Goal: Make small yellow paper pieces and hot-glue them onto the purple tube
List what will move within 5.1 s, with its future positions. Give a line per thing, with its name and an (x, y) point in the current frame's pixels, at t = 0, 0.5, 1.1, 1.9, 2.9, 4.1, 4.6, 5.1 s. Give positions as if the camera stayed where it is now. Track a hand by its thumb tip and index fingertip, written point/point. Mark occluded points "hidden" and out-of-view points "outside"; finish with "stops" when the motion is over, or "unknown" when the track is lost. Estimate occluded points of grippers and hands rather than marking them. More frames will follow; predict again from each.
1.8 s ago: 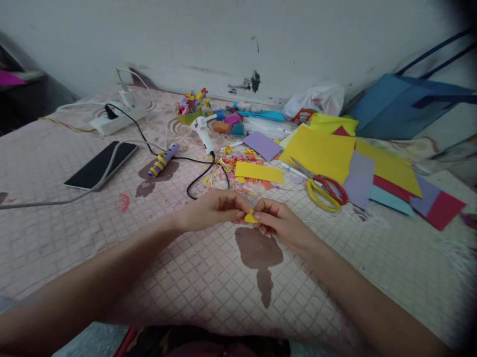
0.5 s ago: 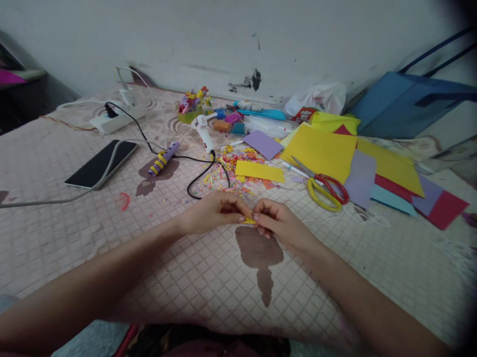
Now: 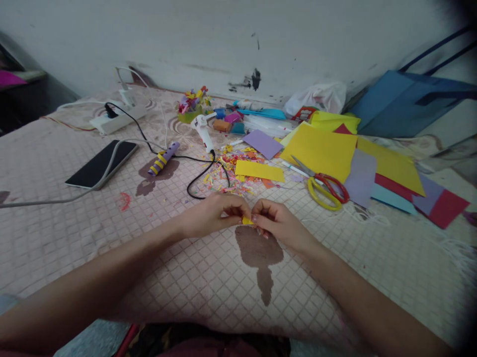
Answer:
left hand: (244, 221)/(250, 222) (249, 222)/(248, 220) (249, 216)/(245, 216) (248, 217)/(245, 212) (249, 217)/(243, 211) (252, 226)/(247, 208) (254, 226)/(248, 211) (253, 226)/(250, 211)

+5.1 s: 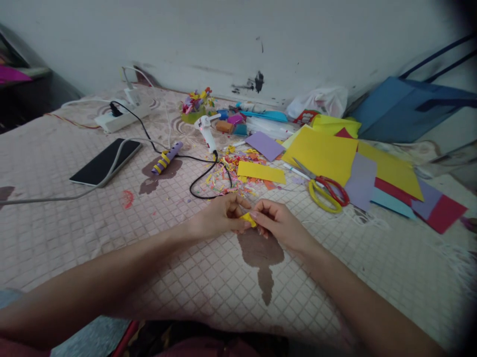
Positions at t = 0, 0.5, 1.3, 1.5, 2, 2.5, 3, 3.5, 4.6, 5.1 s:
small yellow paper piece: (249, 219) (249, 221) (239, 198) (237, 191) (235, 190) (238, 193) (238, 195) (240, 200) (244, 208) (247, 210)
small light blue paper piece: hidden (258, 234) (225, 240) (225, 240) (223, 236) (253, 214) (266, 195) (300, 165) (319, 172) (319, 172)
left hand: (256, 227)/(252, 212) (254, 216)/(250, 210) (241, 193)/(239, 187) (237, 188)/(235, 184) (237, 186)/(233, 185) (240, 190)/(236, 189) (242, 191)/(237, 190) (245, 195)/(238, 194) (251, 202)/(248, 201) (251, 209)/(243, 214)
right hand: (249, 213)/(256, 221) (249, 213)/(254, 221) (238, 227)/(240, 228) (234, 240)/(222, 237) (234, 234)/(232, 237) (270, 220)/(261, 219) (276, 203)/(272, 203) (303, 170)/(305, 169) (250, 207)/(253, 214) (249, 207)/(253, 214)

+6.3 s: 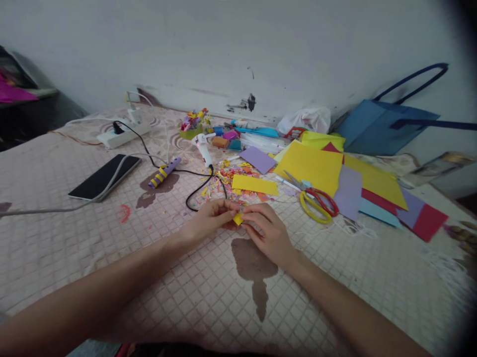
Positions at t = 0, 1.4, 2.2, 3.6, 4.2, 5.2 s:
small yellow paper piece: (238, 219) (239, 220) (241, 218) (246, 210) (245, 216) (245, 213)
left hand: (241, 214)/(239, 212) (247, 227)/(242, 222) (244, 221)/(241, 220) (253, 215)/(245, 211) (251, 209)/(245, 214) (248, 211)/(241, 209)
right hand: (247, 224)/(239, 221) (245, 222)/(246, 220) (244, 220)/(247, 219) (248, 214)/(251, 215) (249, 216)/(251, 217) (251, 219)/(250, 207)

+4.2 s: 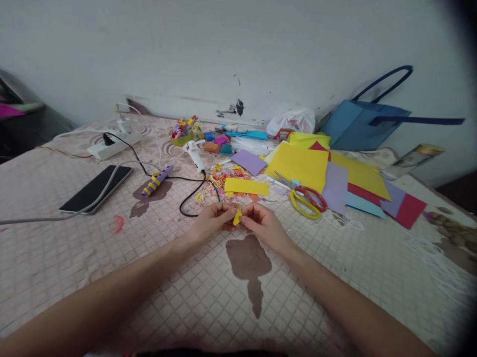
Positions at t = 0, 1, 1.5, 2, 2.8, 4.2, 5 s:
left hand: (241, 211)/(237, 216) (239, 213)/(233, 211) (239, 215)/(234, 214) (242, 219)/(239, 220) stops
right hand: (241, 218)/(243, 219) (242, 220)/(241, 208) (238, 223)/(235, 218) (240, 217)/(243, 222) (240, 220)/(243, 217) (237, 221)/(238, 215) (238, 221)/(238, 216)

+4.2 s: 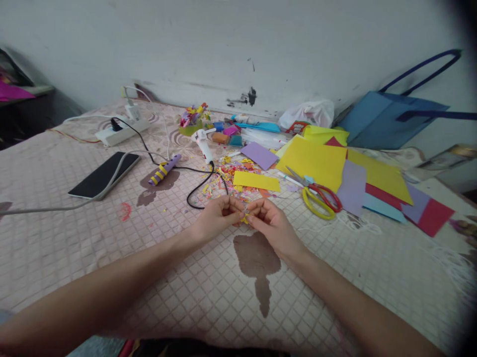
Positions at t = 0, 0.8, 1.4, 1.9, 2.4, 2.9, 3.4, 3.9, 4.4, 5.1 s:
left hand: (249, 215)/(243, 213) (251, 216)/(246, 214) (249, 216)/(245, 213) (246, 214)/(242, 206) (244, 218)/(248, 212) (241, 218)/(249, 213) (241, 221)/(249, 214) (242, 216)/(244, 212) (247, 220)/(245, 214) (240, 221)/(248, 221)
right hand: (247, 216)/(248, 211) (248, 216)/(248, 211) (249, 216)/(249, 214) (250, 216)/(243, 215) (251, 218)/(248, 221) (251, 218)/(248, 221) (249, 221)/(247, 228) (252, 215)/(247, 217) (249, 218)/(248, 224) (249, 220)/(248, 227)

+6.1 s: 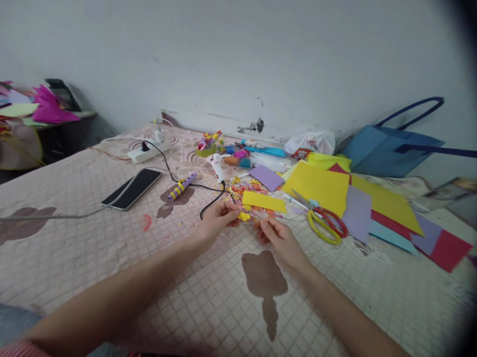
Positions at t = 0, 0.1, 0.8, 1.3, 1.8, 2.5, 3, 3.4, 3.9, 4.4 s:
small yellow paper piece: (244, 216) (247, 220) (247, 227) (252, 225) (248, 226) (248, 230) stops
left hand: (243, 211)/(238, 211) (246, 215)/(241, 215) (251, 225)/(246, 220) (248, 219)/(245, 221) (253, 232)/(248, 223) (253, 233)/(249, 226) (252, 228)/(246, 223) (253, 227)/(247, 224) (212, 196)/(212, 192) (186, 186)/(184, 177)
right hand: (260, 221)/(256, 230) (257, 221)/(254, 231) (251, 225)/(251, 226) (256, 223)/(258, 231) (254, 225)/(255, 232) (250, 229)/(253, 235) (253, 225)/(254, 233) (253, 226)/(253, 234) (252, 229)/(254, 235) (252, 231)/(254, 237)

